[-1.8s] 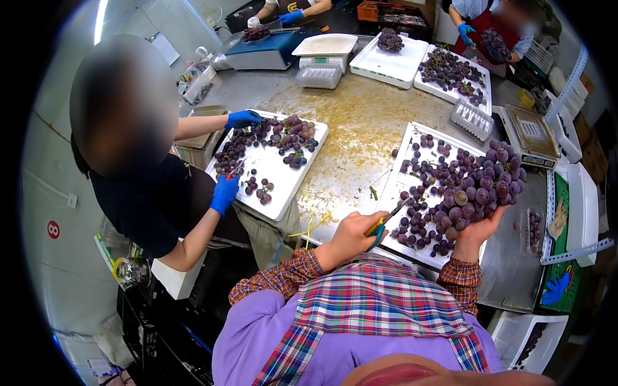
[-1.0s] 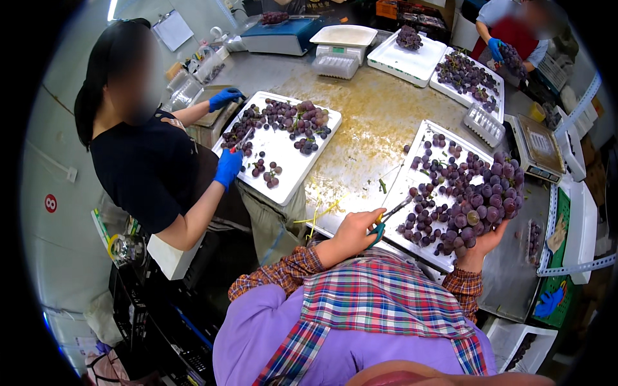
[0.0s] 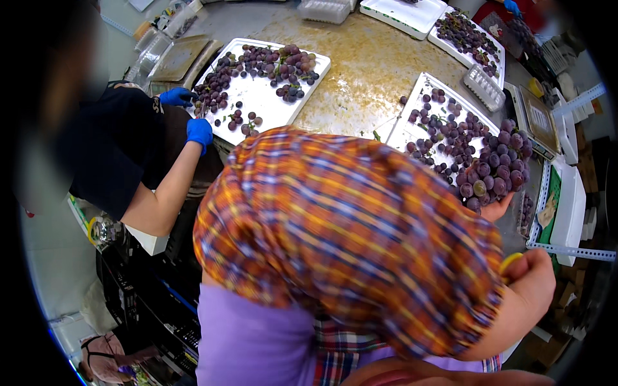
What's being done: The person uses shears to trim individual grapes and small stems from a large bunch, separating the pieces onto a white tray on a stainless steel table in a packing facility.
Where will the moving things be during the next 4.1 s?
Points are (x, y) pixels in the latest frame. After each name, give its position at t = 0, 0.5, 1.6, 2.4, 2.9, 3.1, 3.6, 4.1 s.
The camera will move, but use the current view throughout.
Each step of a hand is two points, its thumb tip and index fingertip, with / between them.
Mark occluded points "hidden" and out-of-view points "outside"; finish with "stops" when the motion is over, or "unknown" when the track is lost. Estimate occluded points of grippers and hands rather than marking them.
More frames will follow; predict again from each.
large bunch of purple grapes: (496, 168) (483, 167) (471, 192) (466, 188) (468, 187) (468, 185) (468, 182) (466, 192)
teal and yellow shears: (510, 264) (471, 254) (398, 178) (447, 178) (450, 173) (448, 169) (447, 171) (457, 182)
left hand: (480, 269)/(497, 255) (475, 257)/(478, 250) (391, 192)/(405, 168) (442, 197)/(442, 170) (445, 187)/(449, 161) (441, 180)/(445, 159) (441, 180)/(433, 167) (449, 185)/(440, 175)
right hand: (514, 189)/(505, 165) (513, 200)/(504, 174) (491, 197)/(471, 174) (493, 199)/(477, 175) (494, 198)/(476, 172) unknown

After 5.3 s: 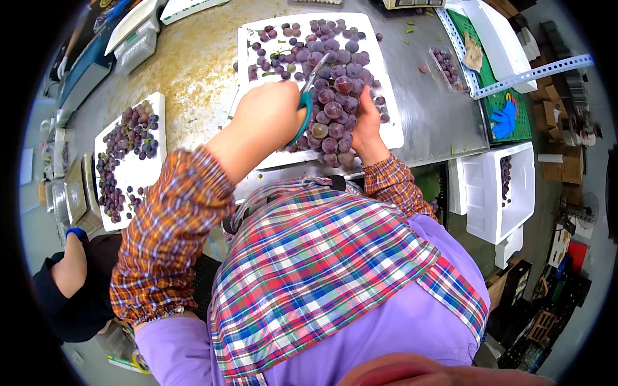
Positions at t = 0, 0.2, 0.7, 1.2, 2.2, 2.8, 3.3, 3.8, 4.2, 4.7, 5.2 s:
large bunch of purple grapes: (338, 99) (337, 101) (341, 124) (339, 112) (351, 116) (329, 134) (314, 147) (312, 147) (312, 145) (315, 147) (323, 140)
teal and yellow shears: (305, 95) (284, 114) (344, 83) (267, 42) (256, 145) (223, 164) (234, 163) (243, 159) (251, 161) (261, 155) (281, 132)
left hand: (302, 109)/(283, 107) (289, 127)/(274, 119) (324, 86)/(346, 60) (272, 57)/(271, 22) (267, 160)/(260, 138) (215, 182)/(225, 143) (216, 178)/(226, 149) (224, 170)/(231, 148) (229, 171)/(228, 160) (234, 165)/(231, 155) (271, 148)/(255, 143)
right hand: (367, 85)/(336, 77) (369, 88)/(338, 79) (369, 99)/(337, 94) (373, 98)/(341, 90) (386, 104)/(358, 92) (359, 117)/(330, 114) (341, 132)/(311, 128) (339, 129)/(310, 126) (340, 132)/(311, 125) (339, 131)/(316, 126) (345, 127)/(317, 123)

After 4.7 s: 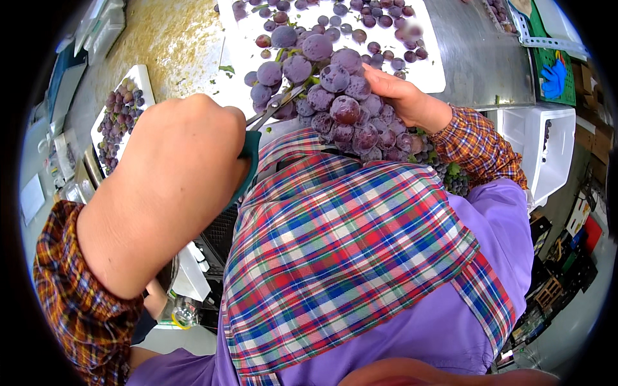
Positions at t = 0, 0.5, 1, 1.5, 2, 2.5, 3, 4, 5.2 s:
large bunch of purple grapes: (332, 94) (342, 84) (340, 90) (347, 84) (346, 85) (356, 81) (360, 79) (379, 101) (367, 97)
teal and yellow shears: (254, 130) (274, 102) (262, 124) (287, 139) (283, 132) (280, 123) (226, 136) hidden hidden
left hand: (221, 152)/(215, 141) (262, 130)/(239, 125) (247, 135)/(225, 133) (244, 129)/(223, 127) (244, 133)/(225, 128) (254, 132)/(232, 121) (206, 172)/(200, 152) (269, 76)/(311, 46) (326, 14)/(379, 3)
right hand: (362, 75)/(331, 64) (371, 71)/(332, 60) (371, 75)/(331, 66) (376, 73)/(336, 61) (374, 74)/(335, 61) (380, 68)/(345, 64) (396, 63)/(357, 56) (404, 68)/(365, 68) (382, 62)/(346, 67)

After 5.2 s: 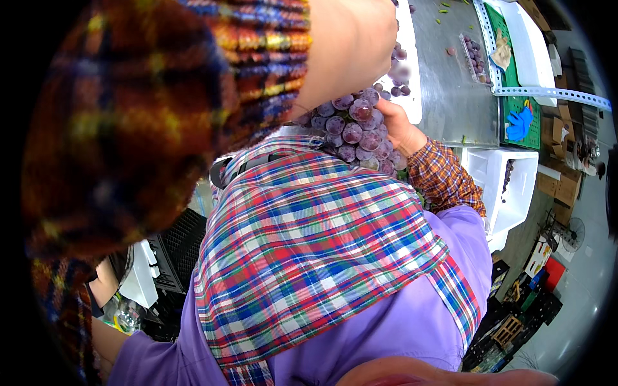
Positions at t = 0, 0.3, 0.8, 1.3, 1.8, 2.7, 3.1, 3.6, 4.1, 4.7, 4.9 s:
large bunch of purple grapes: (353, 124) (346, 110) (350, 115) (356, 124) (381, 110) (429, 70) (407, 57) (426, 64) (410, 59) (407, 43) (412, 42)
teal and yellow shears: hidden hidden (235, 46) (216, 104) (242, 109) (263, 99) (244, 107) (258, 114) (253, 114) (255, 111) (263, 107)
left hand: (351, 39)/(391, 41) (304, 23)/(356, 20) (196, 56)/(245, 21) (207, 123)/(223, 81) (246, 131)/(250, 95) (276, 116)/(279, 95) (258, 120)/(265, 99) (272, 131)/(277, 111) (266, 128)/(273, 107) (270, 130)/(275, 106) (267, 122)/(262, 85)
right hand: (374, 95)/(341, 94) (377, 94)/(345, 91) (380, 113)/(351, 103) (386, 112)/(357, 110) (398, 95)/(359, 90) (445, 65)/(372, 41) (435, 56)/(359, 31) (449, 67)/(363, 26) (432, 52)/(349, 24) (450, 34)/(346, 43) (450, 38)/(353, 34)

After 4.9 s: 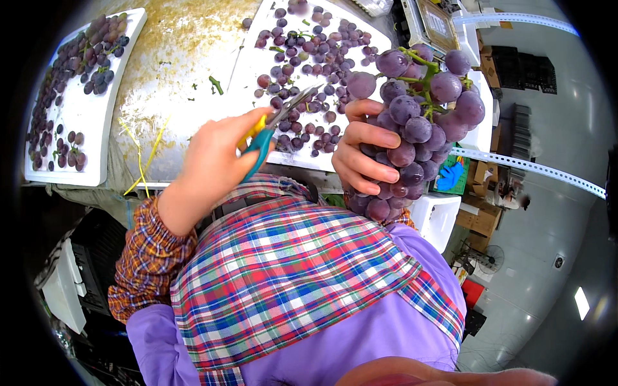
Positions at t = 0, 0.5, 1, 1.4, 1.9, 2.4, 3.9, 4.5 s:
large bunch of purple grapes: (415, 124) (416, 130) (413, 133) (406, 127) (403, 122) (402, 123) (341, 88) (288, 73)
teal and yellow shears: (266, 129) (293, 91) (295, 81) (299, 77) (295, 76) (267, 91) (306, 77) (228, 81)
left hand: (265, 145)/(272, 108) (273, 101)/(309, 64) (274, 87)/(315, 58) (278, 84)/(322, 56) (271, 81)/(316, 55) (257, 103)/(276, 78) (341, 102)/(312, 44) (249, 34)/(289, 33)
right hand: (435, 122)/(390, 111) (446, 122)/(377, 109) (442, 127)/(376, 118) (435, 115)/(380, 116) (417, 114)/(376, 112) (428, 118)/(377, 109) (357, 110)/(357, 71) (330, 142)/(356, 76)

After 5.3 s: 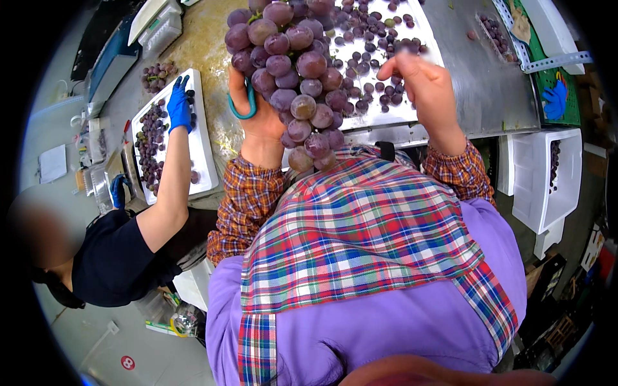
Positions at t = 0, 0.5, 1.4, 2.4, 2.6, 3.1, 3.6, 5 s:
large bunch of purple grapes: (290, 75) (286, 70) (284, 77) (314, 53) (319, 55) (339, 47) (377, 41) (374, 60)
teal and yellow shears: (243, 98) (242, 107) (241, 114) (268, 68) (271, 67) (252, 84) (283, 54) (307, 119)
left hand: (225, 69)/(268, 35) (227, 78)/(270, 44) (226, 88)/(267, 54) (292, 59)/(277, 28) (300, 57)/(277, 26) (271, 89)/(258, 48) (281, 49)/(297, 30) (322, 129)/(323, 102)
right hand: (400, 58)/(382, 76) (383, 126)/(387, 129) (407, 107)/(412, 114) (343, 67)/(346, 10) (370, 47)/(343, 14) (389, 27)/(335, 26) (407, 5)/(324, 13) (418, 53)/(356, 53)

